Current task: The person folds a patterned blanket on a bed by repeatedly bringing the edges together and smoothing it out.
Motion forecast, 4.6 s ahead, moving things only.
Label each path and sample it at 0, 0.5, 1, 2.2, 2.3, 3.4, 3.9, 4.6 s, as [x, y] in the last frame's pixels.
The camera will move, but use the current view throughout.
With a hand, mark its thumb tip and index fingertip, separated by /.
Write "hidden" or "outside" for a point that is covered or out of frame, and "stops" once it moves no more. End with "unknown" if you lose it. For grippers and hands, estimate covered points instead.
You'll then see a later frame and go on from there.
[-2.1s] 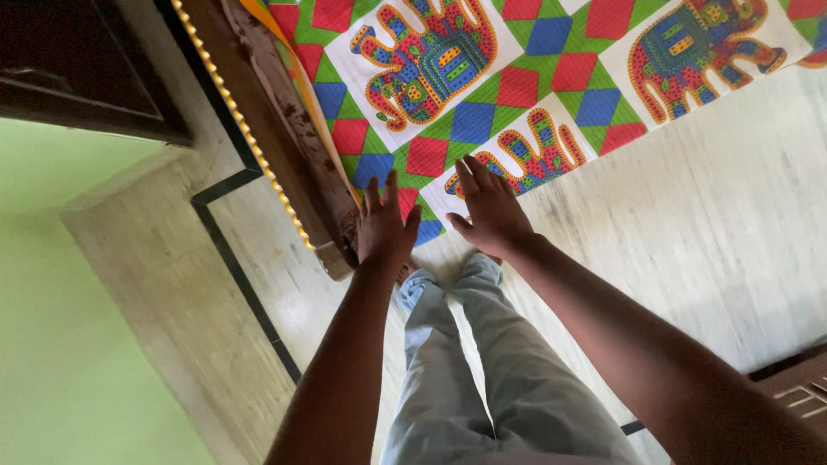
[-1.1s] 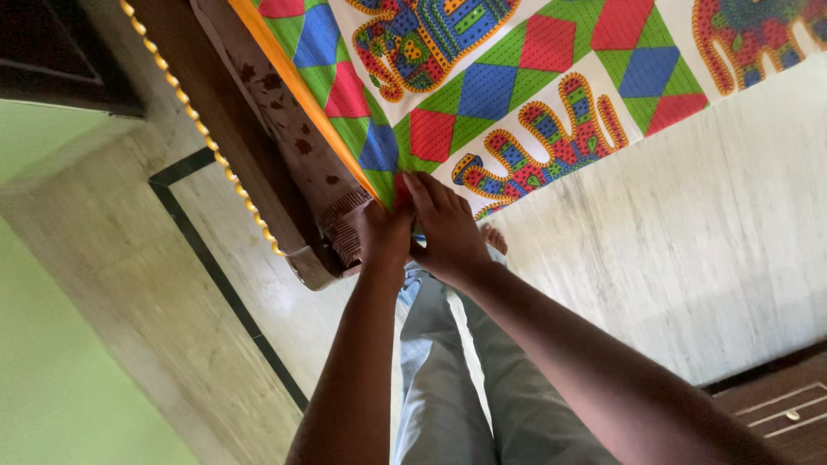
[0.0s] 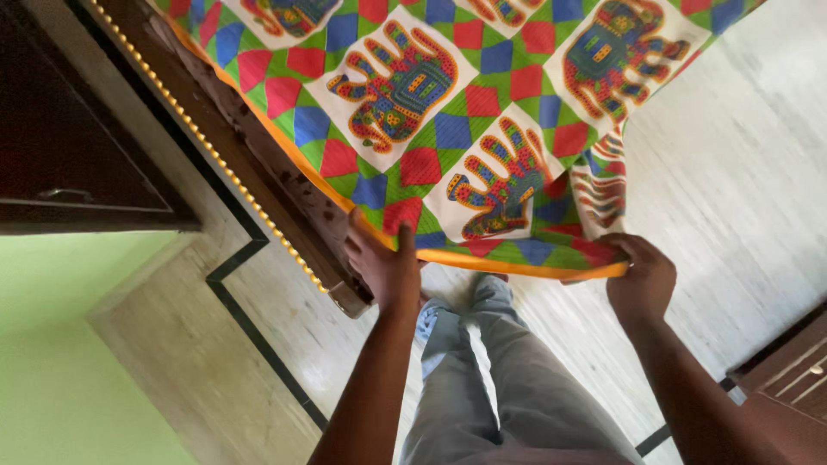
colorful elephant-patterned blanket: [465, 103] [529, 20] [620, 5] outside outside [355, 116] outside outside
left hand: [407, 226]/[354, 210] [612, 314]/[649, 252] [560, 323]/[565, 294] [573, 439]/[566, 418] outside/[572, 462] outside [236, 399]/[237, 369] [113, 165]/[124, 156]
right hand: [614, 252]/[604, 239] [629, 302]/[624, 277] [736, 326]/[751, 301] [679, 344]/[640, 331] [687, 385]/[662, 352] outside [247, 417]/[266, 374] [187, 154]/[240, 145]

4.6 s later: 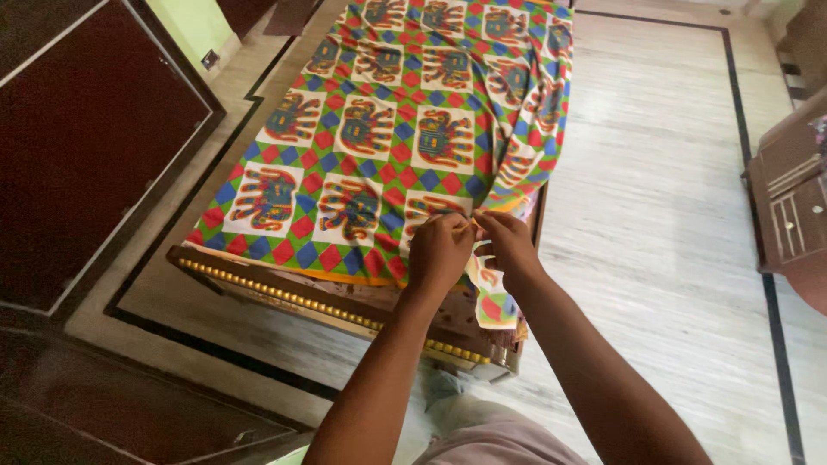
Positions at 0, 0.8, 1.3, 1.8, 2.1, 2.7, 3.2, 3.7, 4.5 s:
colorful elephant-patterned blanket: [413, 116] [358, 75] [314, 60] [275, 53] [255, 56] [195, 56] [186, 75] [220, 144] [274, 172]
left hand: [474, 222]/[465, 226] [363, 151]/[358, 162] [293, 126]/[291, 136] [225, 127]/[221, 135] [189, 134]/[186, 143] [115, 144]/[116, 150] [90, 169]/[95, 180] [124, 203]/[125, 211] [213, 252]/[219, 261]
right hand: [479, 217]/[479, 216] [368, 149]/[375, 168] [308, 125]/[315, 125] [243, 132]/[248, 129] [210, 139]/[215, 137] [135, 148]/[143, 145] [117, 179]/[123, 177] [135, 208]/[137, 203] [191, 246]/[193, 240]

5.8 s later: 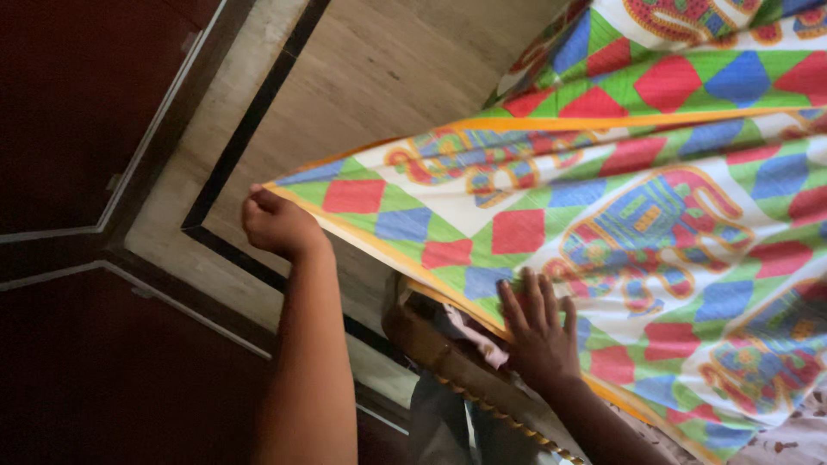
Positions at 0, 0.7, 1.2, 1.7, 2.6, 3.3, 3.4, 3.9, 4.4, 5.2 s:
colorful elephant-patterned blanket: [646, 181] [710, 187] [722, 199] outside outside outside outside outside outside outside
left hand: [253, 189]/[275, 197] [578, 348]/[570, 276] [583, 296]/[590, 288] [528, 287]/[543, 277] [658, 366]/[710, 350] outside outside outside outside outside
right hand: [489, 341]/[502, 277] [590, 338]/[589, 306] [663, 349]/[660, 321] outside outside outside outside outside outside outside

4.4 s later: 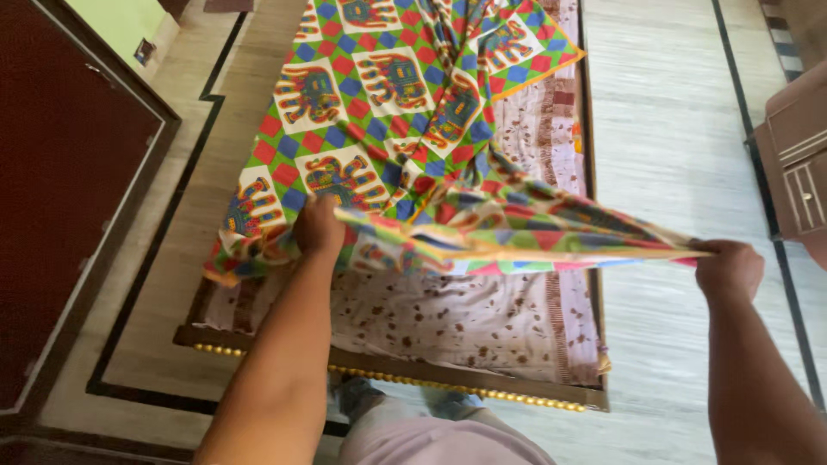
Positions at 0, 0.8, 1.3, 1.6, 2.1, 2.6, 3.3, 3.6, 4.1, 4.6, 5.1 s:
colorful elephant-patterned blanket: [420, 136] [431, 178] [417, 181] [414, 176] [407, 179] [409, 179] [407, 194] [406, 194] [404, 163] [403, 146] [394, 148]
left hand: [332, 214]/[333, 206] [407, 315]/[414, 307] [427, 349]/[431, 340] [436, 360]/[441, 355] [418, 345]/[407, 334] [386, 302]/[389, 305] [381, 365]/[375, 378] [408, 333]/[408, 339] [422, 305]/[415, 278] [262, 285]/[257, 279] [338, 256]/[348, 222]
right hand: [706, 254]/[698, 243] [523, 313]/[531, 301] [431, 319]/[427, 329] [399, 292]/[400, 276] [406, 319]/[416, 321] [416, 320]/[421, 290] [449, 283]/[439, 279] [457, 289]/[449, 286] [442, 305]/[450, 296] [490, 261]/[491, 251] [468, 195]/[454, 209]

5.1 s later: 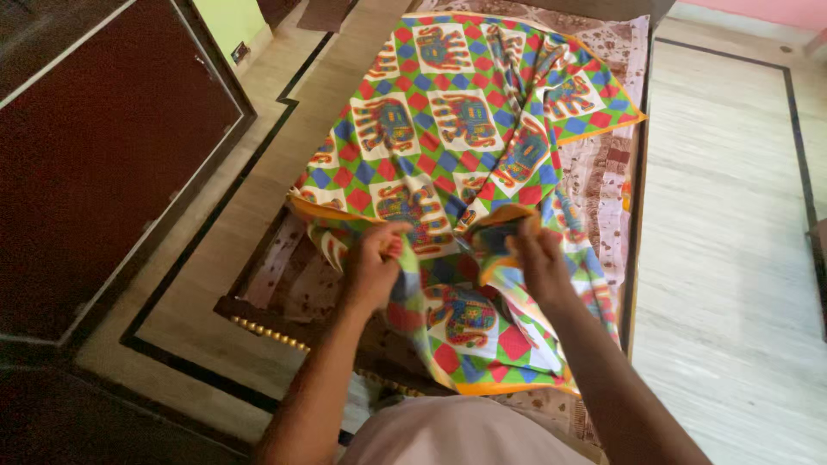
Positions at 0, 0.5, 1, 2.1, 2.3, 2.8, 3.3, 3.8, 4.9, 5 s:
colorful elephant-patterned blanket: [465, 168] [472, 175] [480, 188] [496, 220] [487, 223] [456, 204] [465, 199] [463, 207] [464, 278] [464, 283]
left hand: [394, 254]/[410, 224] [440, 281]/[444, 284] [420, 279]/[416, 266] [427, 320]/[432, 323] [428, 325]/[421, 312] [254, 285]/[227, 267] [147, 259]/[139, 260] [298, 295]/[301, 295] [232, 453]/[222, 447] [243, 458]/[235, 455]
right hand: [523, 223]/[506, 235] [465, 294]/[461, 250] [541, 246]/[532, 250] [440, 379]/[451, 326] [404, 369]/[426, 301] [535, 329]/[529, 304] [677, 321]/[673, 315] [663, 306]/[664, 300] [723, 377]/[726, 375] [709, 399]/[712, 400]

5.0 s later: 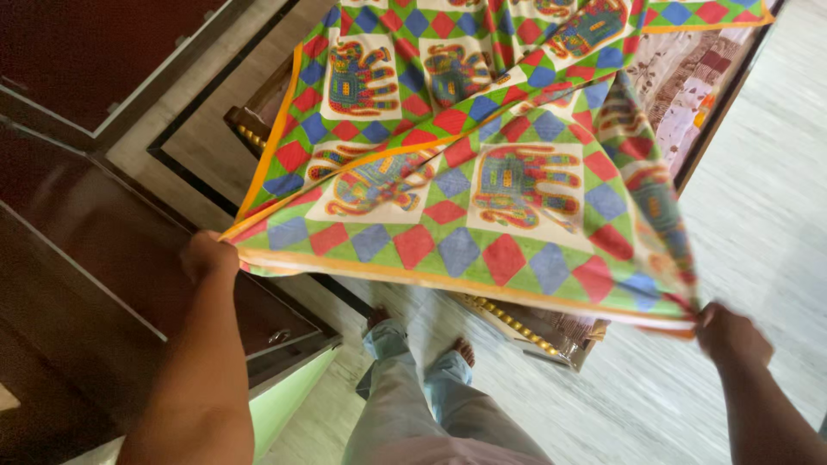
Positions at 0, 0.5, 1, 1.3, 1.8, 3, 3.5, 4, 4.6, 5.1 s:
colorful elephant-patterned blanket: [478, 129] [471, 135] [518, 73] stops
left hand: [224, 242]/[219, 238] [259, 254]/[256, 251] [323, 247]/[301, 234] [362, 224]/[343, 198] [354, 164]/[340, 127] [267, 2]/outside outside outside outside outside
right hand: [703, 318]/[705, 322] [581, 347]/[588, 346] [516, 296]/[532, 284] [446, 261]/[466, 236] [405, 194]/[427, 155] [298, 33]/outside outside outside outside outside

